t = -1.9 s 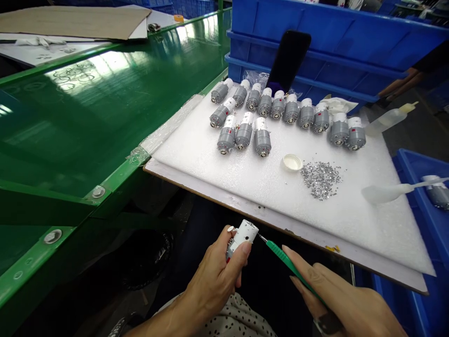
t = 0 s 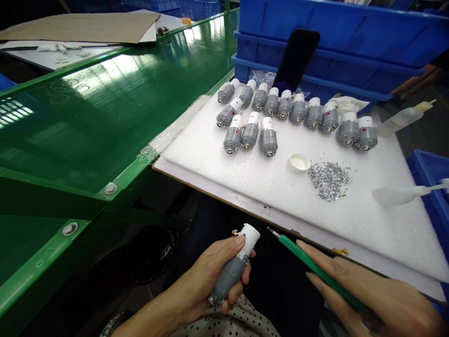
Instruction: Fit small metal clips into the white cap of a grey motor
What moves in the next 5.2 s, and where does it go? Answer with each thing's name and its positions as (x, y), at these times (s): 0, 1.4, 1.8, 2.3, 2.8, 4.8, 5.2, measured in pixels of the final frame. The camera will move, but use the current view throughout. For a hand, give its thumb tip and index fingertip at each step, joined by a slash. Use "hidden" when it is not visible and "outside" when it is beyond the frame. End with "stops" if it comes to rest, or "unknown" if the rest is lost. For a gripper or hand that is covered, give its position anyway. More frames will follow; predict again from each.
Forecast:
grey motor with white cap: (235, 265) (241, 247) (236, 244) (233, 243) (234, 260) (242, 270) (240, 258)
green utility knife: hidden (287, 264) (294, 263) (287, 261) (279, 244) hidden hidden
dark metal tweezers: hidden (316, 318) (311, 316) (304, 314) (297, 312) hidden hidden
left hand: (244, 234)/(254, 257) (251, 244)/(245, 260) (247, 242)/(241, 256) (242, 240)/(238, 251) (241, 236)/(244, 255) (250, 248)/(256, 263) (261, 256)/(246, 255)

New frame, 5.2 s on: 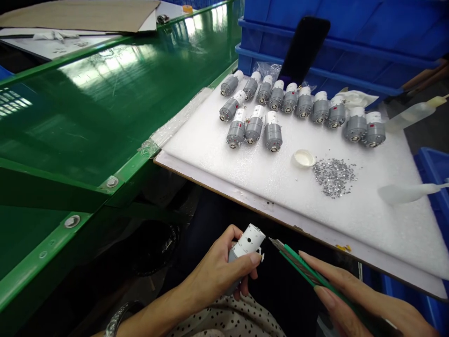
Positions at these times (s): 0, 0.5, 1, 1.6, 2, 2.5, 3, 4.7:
grey motor with white cap: (243, 253) (244, 261) (244, 262) (240, 237) (237, 236) (228, 237) (247, 283) (243, 244)
green utility knife: hidden hidden hidden (289, 268) (284, 269) (352, 261) (304, 255) (281, 263)
dark metal tweezers: hidden hidden hidden (332, 271) (322, 266) (376, 261) (347, 287) (312, 326)
left hand: (264, 251)/(248, 250) (253, 235)/(251, 258) (252, 236)/(252, 260) (245, 237)/(243, 245) (240, 235)/(238, 242) (233, 236)/(232, 239) (259, 247)/(259, 272) (249, 241)/(246, 258)

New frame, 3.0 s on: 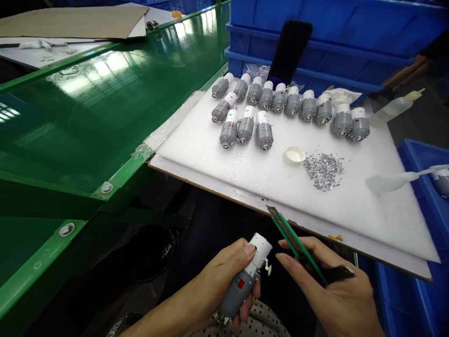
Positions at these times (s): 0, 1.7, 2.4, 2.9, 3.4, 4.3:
grey motor with white cap: (245, 278) (241, 241) (236, 240) (233, 275) (244, 272) (236, 255)
green utility knife: (298, 247) (277, 257) (282, 274) (303, 248) (276, 245) hidden
dark metal tweezers: (338, 273) (308, 314) (304, 262) (343, 268) (303, 264) hidden
left hand: (255, 243)/(256, 267) (246, 237)/(244, 255) (237, 242)/(235, 244) (243, 240)/(248, 266) (256, 246)/(252, 267) (245, 225)/(249, 249)
right hand: (282, 254)/(280, 249) (287, 286)/(277, 248) (290, 258)/(268, 260) (285, 258)/(284, 250) (270, 251)/(271, 263) unknown

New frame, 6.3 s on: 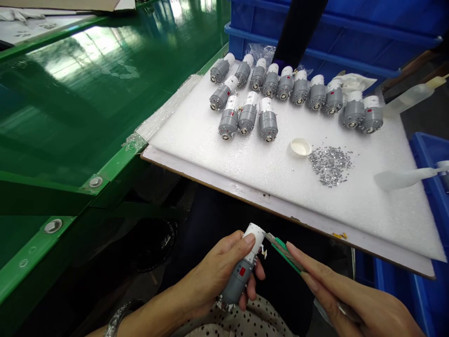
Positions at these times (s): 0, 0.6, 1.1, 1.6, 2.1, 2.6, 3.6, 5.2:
grey motor with white cap: (243, 266) (242, 240) (240, 238) (238, 238) (235, 237) (238, 270) (243, 276) (247, 265)
green utility knife: hidden (285, 260) (289, 268) (288, 272) (284, 276) (294, 261) (312, 236) (298, 265)
dark metal tweezers: hidden (329, 298) (330, 265) (321, 261) (304, 261) (315, 260) (338, 257) (345, 308)
left hand: (255, 232)/(254, 254) (251, 237)/(246, 253) (248, 236)/(243, 245) (245, 237)/(240, 243) (241, 239)/(233, 235) (245, 235)/(250, 259) (259, 241)/(259, 270) (260, 228)/(264, 261)

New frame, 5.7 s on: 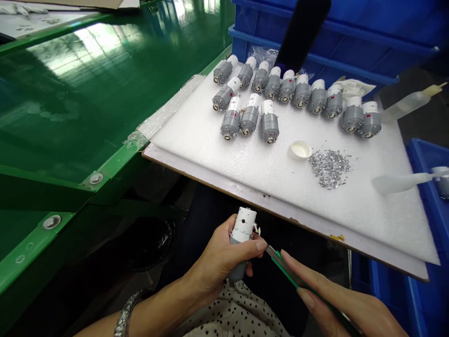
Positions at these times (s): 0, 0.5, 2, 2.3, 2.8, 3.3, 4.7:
grey motor with white cap: (241, 242) (243, 253) (242, 233) (241, 231) (239, 231) (234, 228) (245, 278)
green utility knife: (299, 265) (301, 265) (277, 254) (286, 262) (290, 269) (285, 269) (303, 236)
dark metal tweezers: (346, 305) (350, 302) (315, 272) (319, 259) (315, 249) (300, 250) (335, 263)
left hand: (270, 241)/(259, 232) (252, 221)/(258, 244) (252, 226)/(250, 241) (250, 226)/(248, 239) (247, 227)/(245, 234) (242, 231)/(236, 229) (260, 237)/(271, 277)

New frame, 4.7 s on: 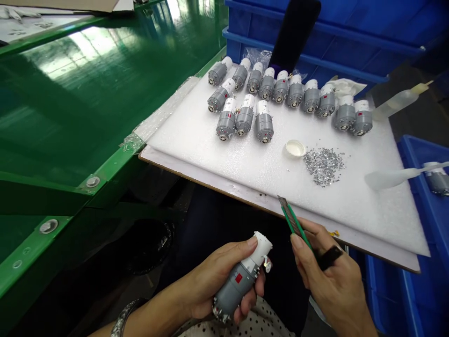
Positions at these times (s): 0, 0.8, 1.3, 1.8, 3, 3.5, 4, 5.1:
grey motor with white cap: (242, 276) (248, 267) (250, 263) (250, 261) (244, 238) (240, 234) (238, 233) (239, 266)
green utility knife: (298, 233) hidden hidden hidden hidden hidden (290, 273) (317, 251)
dark metal tweezers: (328, 257) hidden hidden hidden hidden hidden (317, 258) (360, 269)
left hand: (257, 235)/(267, 274) (261, 230)/(268, 260) (264, 231)/(265, 261) (262, 231)/(261, 262) (253, 228)/(250, 246) (249, 228)/(247, 242) (246, 229)/(243, 239) (247, 227)/(257, 249)

